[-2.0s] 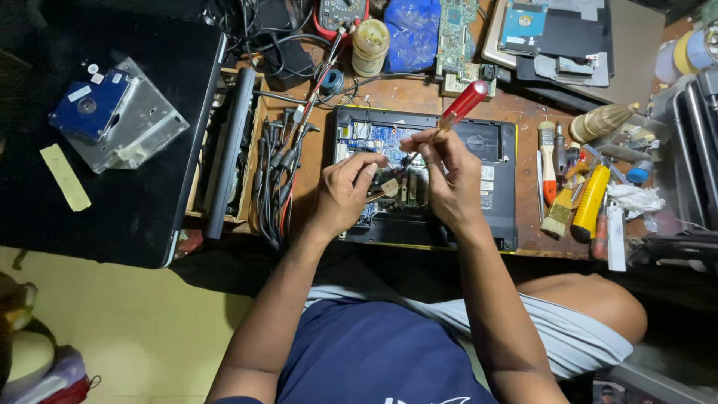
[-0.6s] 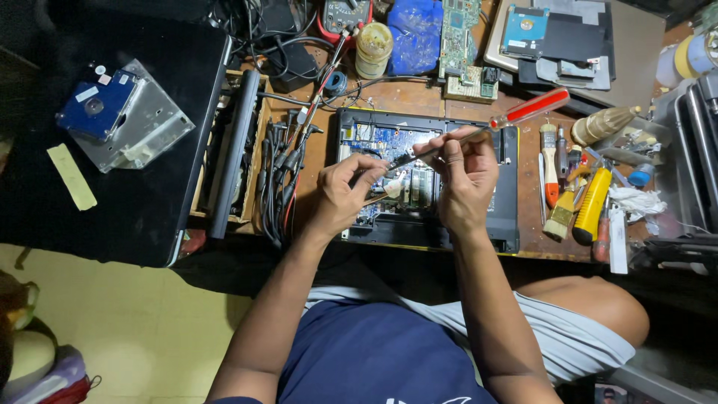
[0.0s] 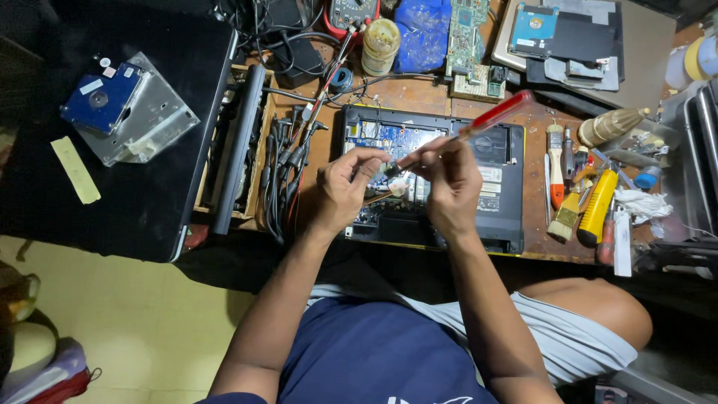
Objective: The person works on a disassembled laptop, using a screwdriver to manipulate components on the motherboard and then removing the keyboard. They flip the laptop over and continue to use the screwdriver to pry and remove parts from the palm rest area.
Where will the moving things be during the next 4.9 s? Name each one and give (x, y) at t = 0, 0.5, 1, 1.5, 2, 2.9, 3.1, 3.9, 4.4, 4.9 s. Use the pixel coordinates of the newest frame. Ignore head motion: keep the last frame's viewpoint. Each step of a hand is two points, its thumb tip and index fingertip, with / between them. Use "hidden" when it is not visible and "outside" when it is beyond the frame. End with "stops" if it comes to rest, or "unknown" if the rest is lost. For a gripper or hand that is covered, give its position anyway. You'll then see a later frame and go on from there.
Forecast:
red-handled screwdriver: (466, 132) (429, 145) (406, 149) (397, 157) (398, 156) (397, 159) (396, 152) (393, 161) (385, 155) (468, 134)
left hand: (382, 161)/(388, 156) (375, 161)/(390, 158) (391, 179)/(393, 189) (390, 178)/(399, 187) (386, 177)/(393, 185) (393, 181)/(387, 176) (393, 176)/(396, 169) (391, 183)/(391, 176) (387, 184)/(388, 178) (400, 187)/(390, 160)
right hand: (427, 150)/(425, 147) (398, 163)/(396, 167) (381, 167)/(375, 141) (412, 148)/(390, 159) (436, 137)/(372, 146) (380, 174)/(375, 166) (380, 172)/(372, 164) (385, 176)/(377, 175) (383, 173)/(372, 173) (419, 154)/(415, 148)

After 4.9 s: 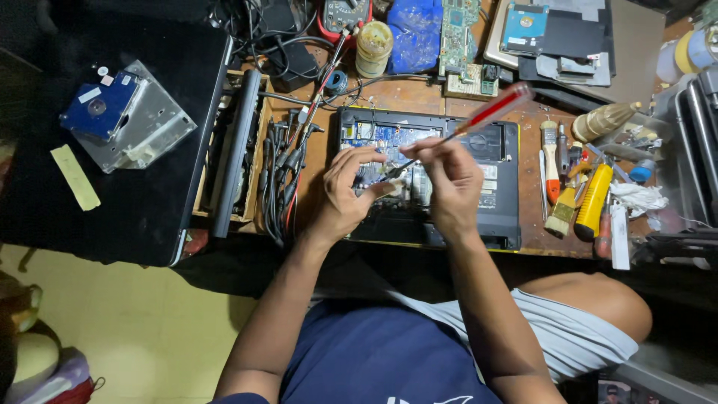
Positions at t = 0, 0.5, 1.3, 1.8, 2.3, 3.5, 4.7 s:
red-handled screwdriver: (460, 131) (516, 130) (404, 154) (419, 136) (438, 122) (387, 151) (514, 126)
copper heat pipe heatsink: (385, 193) (385, 193) (381, 194) (384, 190) (390, 184) (297, 121) (451, 141)
left hand: (395, 186)/(385, 160) (396, 175)/(398, 175) (381, 203)/(369, 199) (384, 195)/(371, 193) (390, 189)/(379, 190) (301, 134)/(314, 150) (431, 123)/(438, 129)
right hand: (413, 153)/(408, 147) (465, 145)/(462, 137) (404, 187)/(407, 185) (406, 173)/(412, 172) (419, 169)/(424, 166) (375, 191)/(381, 178) (474, 141)/(473, 141)

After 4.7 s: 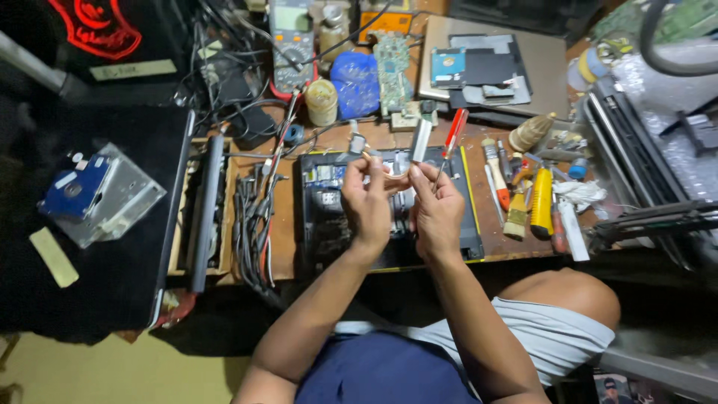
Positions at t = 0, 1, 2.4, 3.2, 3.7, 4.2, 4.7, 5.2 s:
red-handled screwdriver: (447, 153) (497, 74) (518, 166) (496, 181) (498, 179) stops
copper heat pipe heatsink: (393, 174) (467, 83) stops
left hand: (373, 161)/(382, 165) (363, 199)/(366, 194) (318, 201)/(324, 192) (308, 201)/(308, 193) stops
right hand: (415, 170)/(417, 170) (477, 86)/(483, 79) (496, 185)/(490, 170) (470, 204)/(475, 197) (472, 204)/(476, 197) (474, 206)/(477, 198) (472, 205)/(475, 198) (474, 209)/(477, 205)

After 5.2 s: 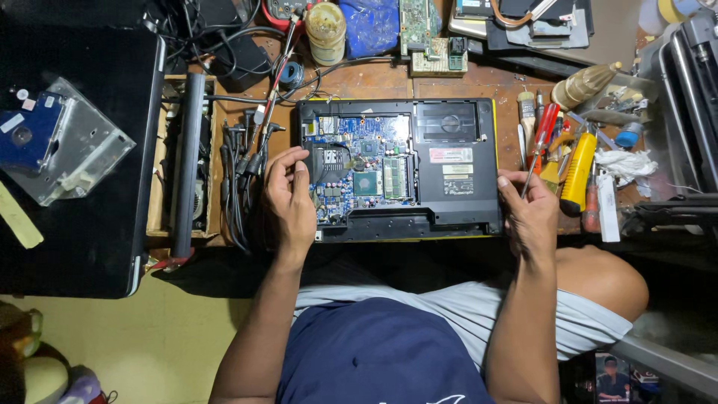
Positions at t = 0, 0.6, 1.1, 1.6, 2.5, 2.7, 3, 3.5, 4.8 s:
red-handled screwdriver: (538, 150) (532, 150) (527, 147) (531, 143) (485, 169) (468, 170) (435, 173) (526, 146) (541, 146)
silver optical drive: hidden hidden hidden hidden hidden hidden hidden (501, 168) (518, 181)
left hand: (301, 165)/(309, 155) (299, 164)/(304, 152) (302, 163)/(306, 153) (303, 164)/(306, 154) (423, 193)/(417, 173) (428, 191)/(417, 177) (421, 195)/(416, 183) (431, 191)/(417, 174) (430, 190)/(419, 173)
right hand: (499, 181)/(504, 177) (499, 182)/(501, 178) (497, 178)/(501, 177) (505, 173)/(503, 176) (448, 169)/(447, 179) (434, 174)/(434, 181) (421, 181)/(421, 183) (511, 167)/(517, 165) (531, 178)/(537, 181)

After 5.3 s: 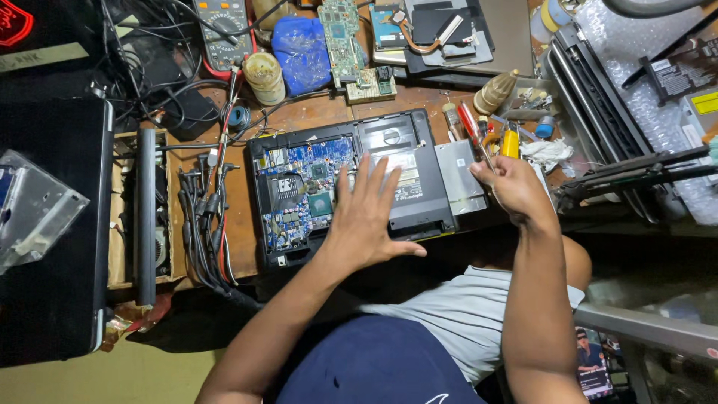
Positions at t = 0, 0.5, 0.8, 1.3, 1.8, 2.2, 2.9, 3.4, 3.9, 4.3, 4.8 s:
red-handled screwdriver: (478, 141) (513, 132) (539, 125) (513, 126) (495, 46) (495, 30) (478, 57) (447, 158) (444, 150) (431, 154) (431, 154)
silver optical drive: (461, 177) (476, 173) (491, 163) (454, 115) (444, 19) (441, 12) (437, 26) stops
left hand: (430, 248)/(397, 169) (425, 229)/(419, 157) (424, 227)/(418, 159) (447, 196)/(425, 150) (450, 161)/(433, 123) (437, 190)/(430, 159) (383, 223)/(387, 206) (255, 205)/(255, 196) (266, 219)/(269, 210) (281, 234)/(285, 225) (279, 236)/(278, 235)
right hand: (474, 167)/(477, 170) (503, 158)/(506, 159) (524, 152)/(528, 153) (486, 131)/(484, 146) (463, 35)/(465, 50) (458, 30)/(461, 47) (478, 78)/(465, 79) (464, 185)/(455, 165) (459, 183)/(449, 175) (384, 184)/(383, 178) (306, 238)/(298, 237)

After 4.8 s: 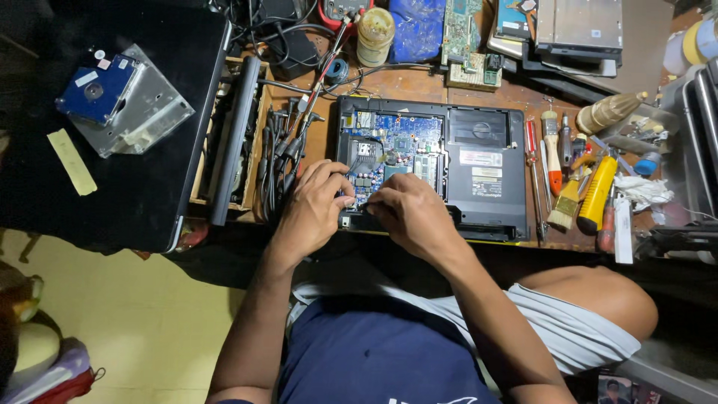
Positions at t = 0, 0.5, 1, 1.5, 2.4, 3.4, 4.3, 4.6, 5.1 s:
left hand: (353, 197)/(350, 196) (353, 198)/(352, 195) (352, 201)/(355, 192) (354, 193)/(349, 194) (339, 182)/(348, 173) (365, 200)/(358, 201) (363, 202)/(364, 203) (363, 200)/(363, 203) (357, 198)/(361, 201)
right hand: (378, 207)/(371, 204) (365, 204)/(372, 204) (364, 198)/(371, 199) (360, 207)/(360, 197) (380, 176)/(371, 178) (381, 185)/(380, 183) (386, 182)/(385, 180) (385, 179)/(383, 177) (388, 176)/(386, 176)

